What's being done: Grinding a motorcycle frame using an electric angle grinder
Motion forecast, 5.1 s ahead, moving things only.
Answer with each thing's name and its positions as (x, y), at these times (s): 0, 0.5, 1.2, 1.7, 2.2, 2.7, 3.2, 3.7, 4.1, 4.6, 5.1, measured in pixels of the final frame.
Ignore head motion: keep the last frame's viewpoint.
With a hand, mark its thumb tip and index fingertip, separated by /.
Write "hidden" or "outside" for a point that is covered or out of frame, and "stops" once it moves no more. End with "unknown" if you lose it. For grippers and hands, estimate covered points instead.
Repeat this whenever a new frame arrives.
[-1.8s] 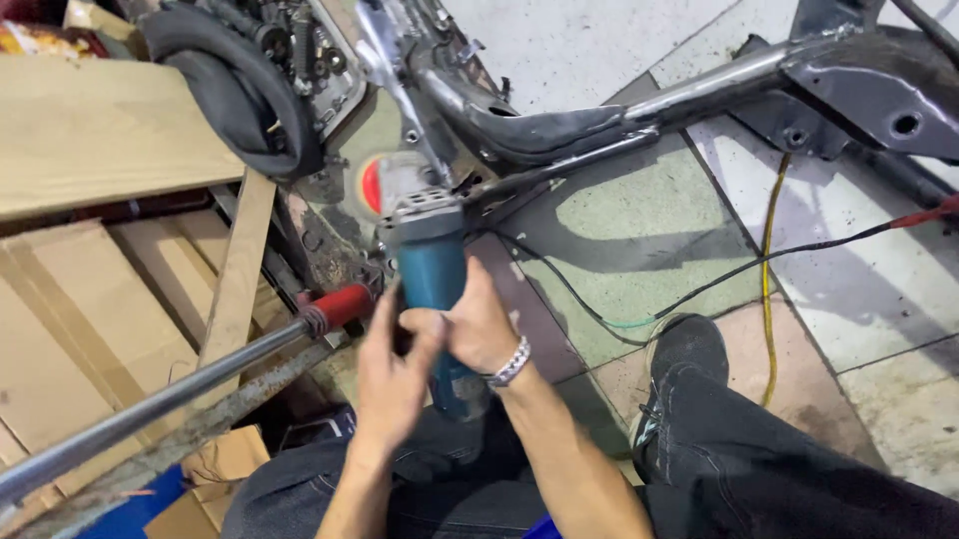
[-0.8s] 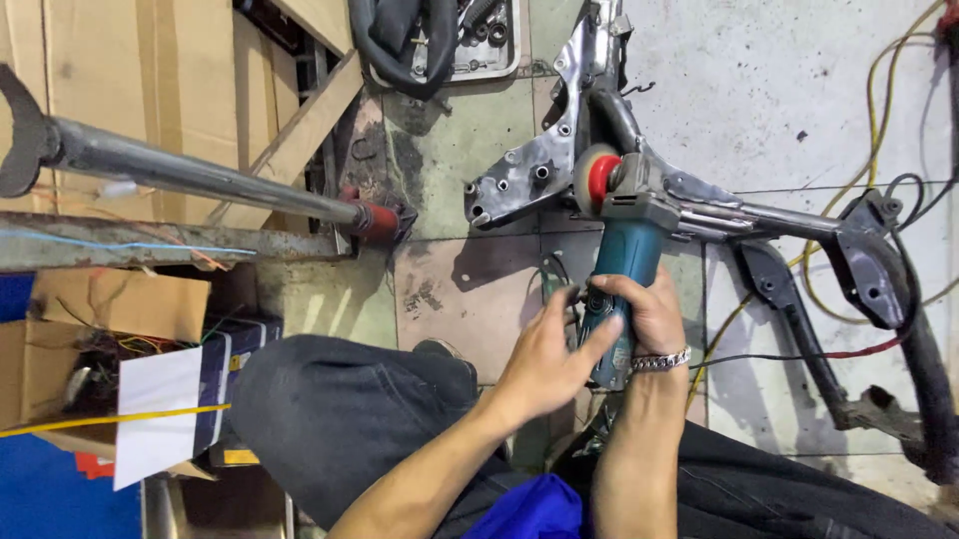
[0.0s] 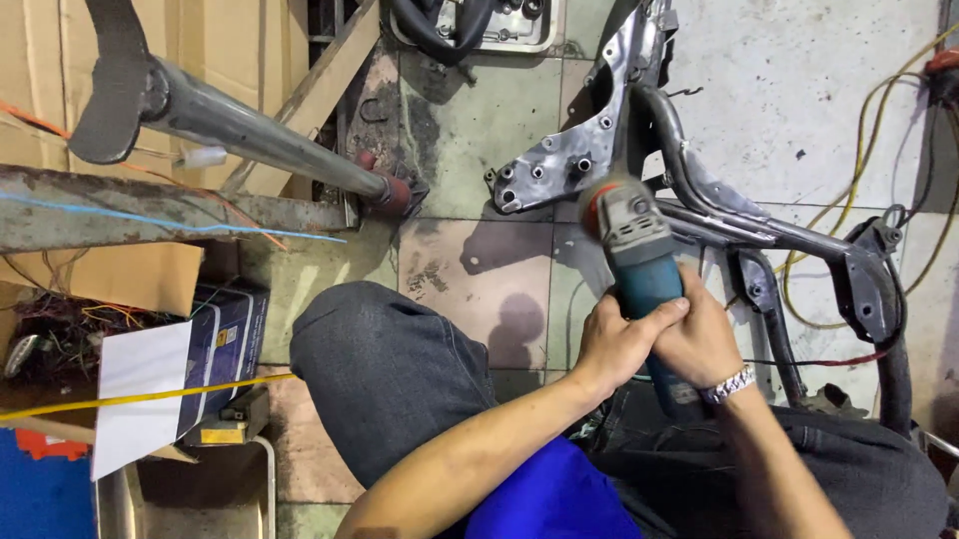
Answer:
teal angle grinder: (646, 281) (674, 277) (732, 285) (836, 292) (851, 271) (814, 267) (707, 261) (733, 280) (719, 278) (725, 277) (732, 276)
metal motorcycle frame: (652, 112) (652, 112) (638, 118) (746, 130) (786, 167) stops
left hand: (686, 306)/(638, 302) (691, 292)/(655, 306) (559, 206)/(533, 147) (681, 249)/(649, 210) (685, 287)/(662, 278) (877, 305)/(803, 297) (725, 287)/(695, 274) (763, 288)/(721, 279) (734, 278)/(702, 280) (740, 278)/(716, 282) (743, 275)/(719, 274)
right hand: (644, 315)/(656, 280) (645, 307)/(661, 277) (711, 325)/(725, 279) (801, 321)/(825, 283) (814, 299)/(834, 273) (773, 298)/(801, 268) (701, 285)/(711, 277) (712, 283)/(723, 286) (715, 282)/(716, 283) (718, 283)/(716, 282) (735, 283)/(729, 282)

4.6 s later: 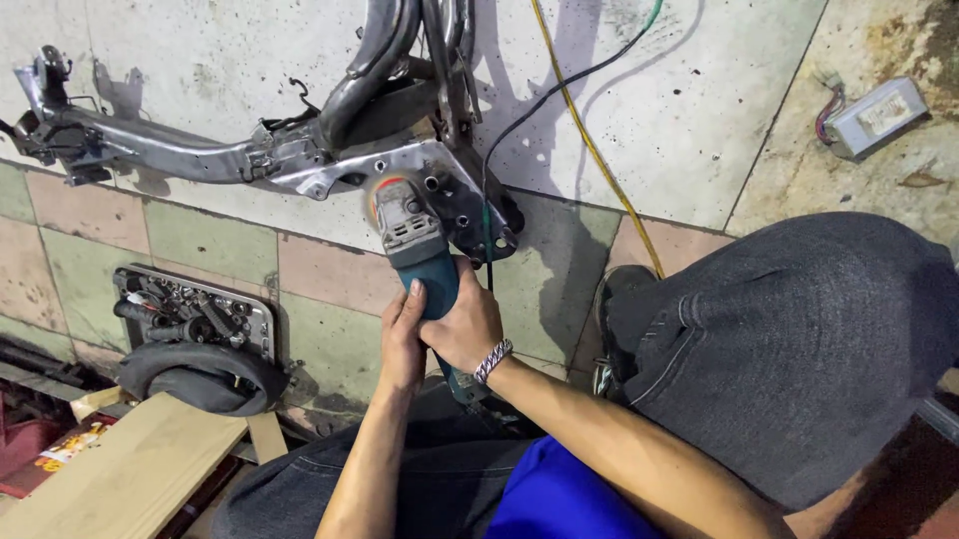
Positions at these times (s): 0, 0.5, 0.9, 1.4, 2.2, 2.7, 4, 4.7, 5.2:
teal angle grinder: (429, 280) (426, 276) (424, 273) (429, 279) (442, 290) (425, 276) (405, 265) (397, 259) (396, 250)
left hand: (422, 279)/(439, 278) (419, 277)/(435, 265) (416, 274)/(434, 265) (421, 277)/(445, 278) (424, 280)/(458, 288) (416, 275)/(441, 281) (405, 272)/(406, 254) (399, 264)/(399, 241) (399, 258)/(396, 238)
right hand: (423, 310)/(444, 269) (418, 305)/(441, 265) (416, 303)/(440, 261) (419, 305)/(445, 272) (436, 330)/(461, 278) (409, 302)/(443, 266) (380, 280)/(408, 255) (367, 278)/(399, 253) (362, 265)/(394, 243)

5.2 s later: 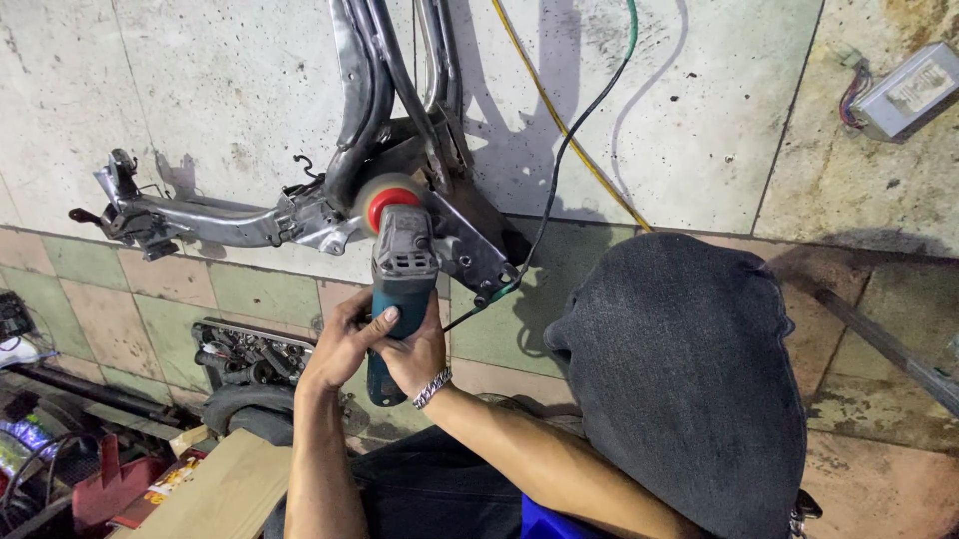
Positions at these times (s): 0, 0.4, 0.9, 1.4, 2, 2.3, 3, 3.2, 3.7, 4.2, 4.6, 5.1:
teal angle grinder: (400, 298) (397, 305) (400, 309) (413, 314) (431, 331) (430, 330) (434, 336) (438, 335) (454, 326) (476, 315) (487, 320) (476, 324)
left hand: (401, 307)/(402, 284) (394, 313)/(397, 291) (400, 317)/(404, 296) (411, 321)/(420, 311) (422, 328)/(442, 330) (420, 329)/(443, 331) (416, 333)/(452, 341) (423, 330)/(458, 339) (437, 314)/(479, 319) (458, 299)/(509, 302) (454, 327)/(503, 319) (407, 348)/(476, 327)
right hand: (368, 318)/(397, 291) (370, 325)/(399, 301) (373, 331)/(401, 305) (392, 348)/(421, 315) (411, 357)/(439, 328) (415, 361)/(443, 321) (422, 377)/(452, 321) (430, 376)/(459, 322) (438, 376)/(484, 312) (449, 366)/(492, 314) (491, 340)/(519, 314) (502, 339)/(517, 292)

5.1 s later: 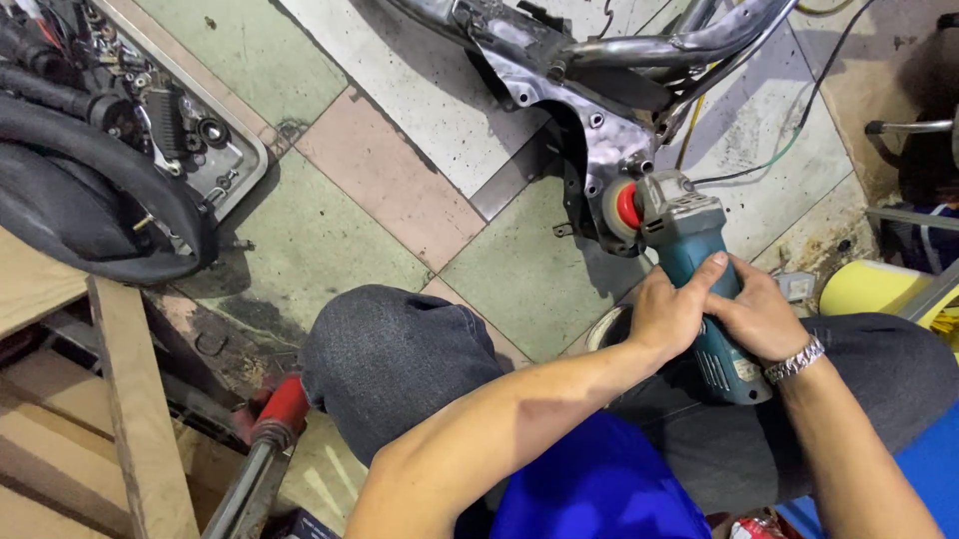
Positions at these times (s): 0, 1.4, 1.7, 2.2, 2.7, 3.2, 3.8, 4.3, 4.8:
teal angle grinder: (695, 269) (617, 240) (609, 234) (619, 223) (618, 226) (620, 220) (653, 189) (666, 185) (641, 200)
left hand: (716, 255)/(695, 272) (656, 238)/(622, 246) (638, 238)/(611, 237) (637, 226)/(616, 238) (635, 232)/(609, 240) (638, 220)/(612, 229) (683, 188)/(658, 206) (706, 180)/(676, 203) (664, 197)/(638, 217)
right hand: (691, 291)/(696, 265) (599, 268)/(610, 246) (592, 267)/(604, 247) (614, 250)/(622, 224) (618, 251)/(620, 229) (621, 243)/(619, 222) (642, 209)/(636, 199) (652, 203)/(641, 197) (642, 224)/(631, 213)

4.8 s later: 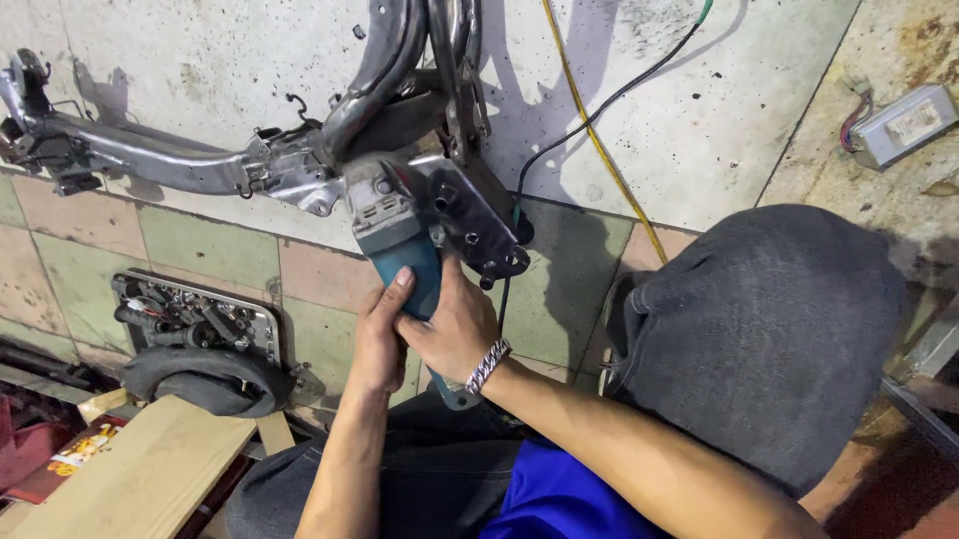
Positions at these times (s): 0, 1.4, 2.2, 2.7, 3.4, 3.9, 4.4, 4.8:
teal angle grinder: (408, 269) (448, 349) (428, 333) (446, 343) (454, 348) stops
left hand: (413, 262)/(431, 276) (470, 360)/(470, 343) (444, 344)/(431, 314) (467, 356)/(455, 330) (477, 359)/(453, 329) (470, 361)/(448, 331) (466, 375)/(462, 358) (465, 373)/(459, 353)
right hand: (402, 304)/(431, 269) (450, 388)/(464, 339) (426, 368)/(444, 323) (446, 380)/(459, 333) (458, 382)/(467, 342) (457, 389)/(465, 344) stops

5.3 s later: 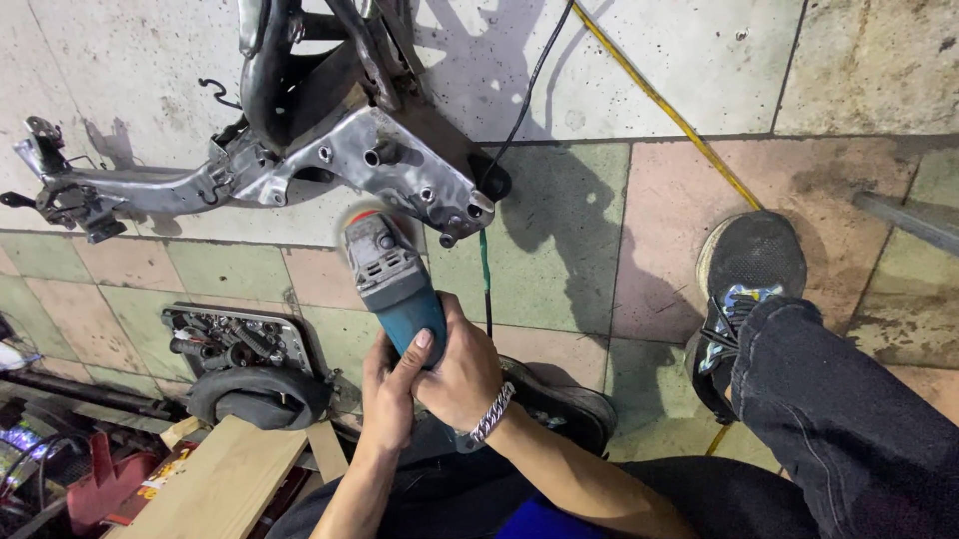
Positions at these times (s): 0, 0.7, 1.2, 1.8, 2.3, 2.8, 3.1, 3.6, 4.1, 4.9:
teal angle grinder: (411, 317) (409, 313) (416, 323) (415, 324) (411, 323) (415, 325) (419, 327) (424, 333) (428, 334) (434, 339)
left hand: (425, 337)/(425, 317) (423, 333)/(427, 314) (429, 339)/(429, 323) (431, 345)/(428, 327) (426, 344)/(424, 325) (428, 348)/(427, 333) (432, 348)/(431, 326) (439, 353)/(436, 330) (446, 347)/(435, 320) (443, 363)/(439, 334)
right hand: (403, 354)/(425, 314) (409, 355)/(426, 309) (408, 360)/(429, 312) (410, 369)/(429, 323) (411, 368)/(426, 319) (408, 367)/(430, 315) (411, 366)/(434, 320) (416, 373)/(436, 324) (416, 375)/(443, 325) (411, 383)/(449, 332)

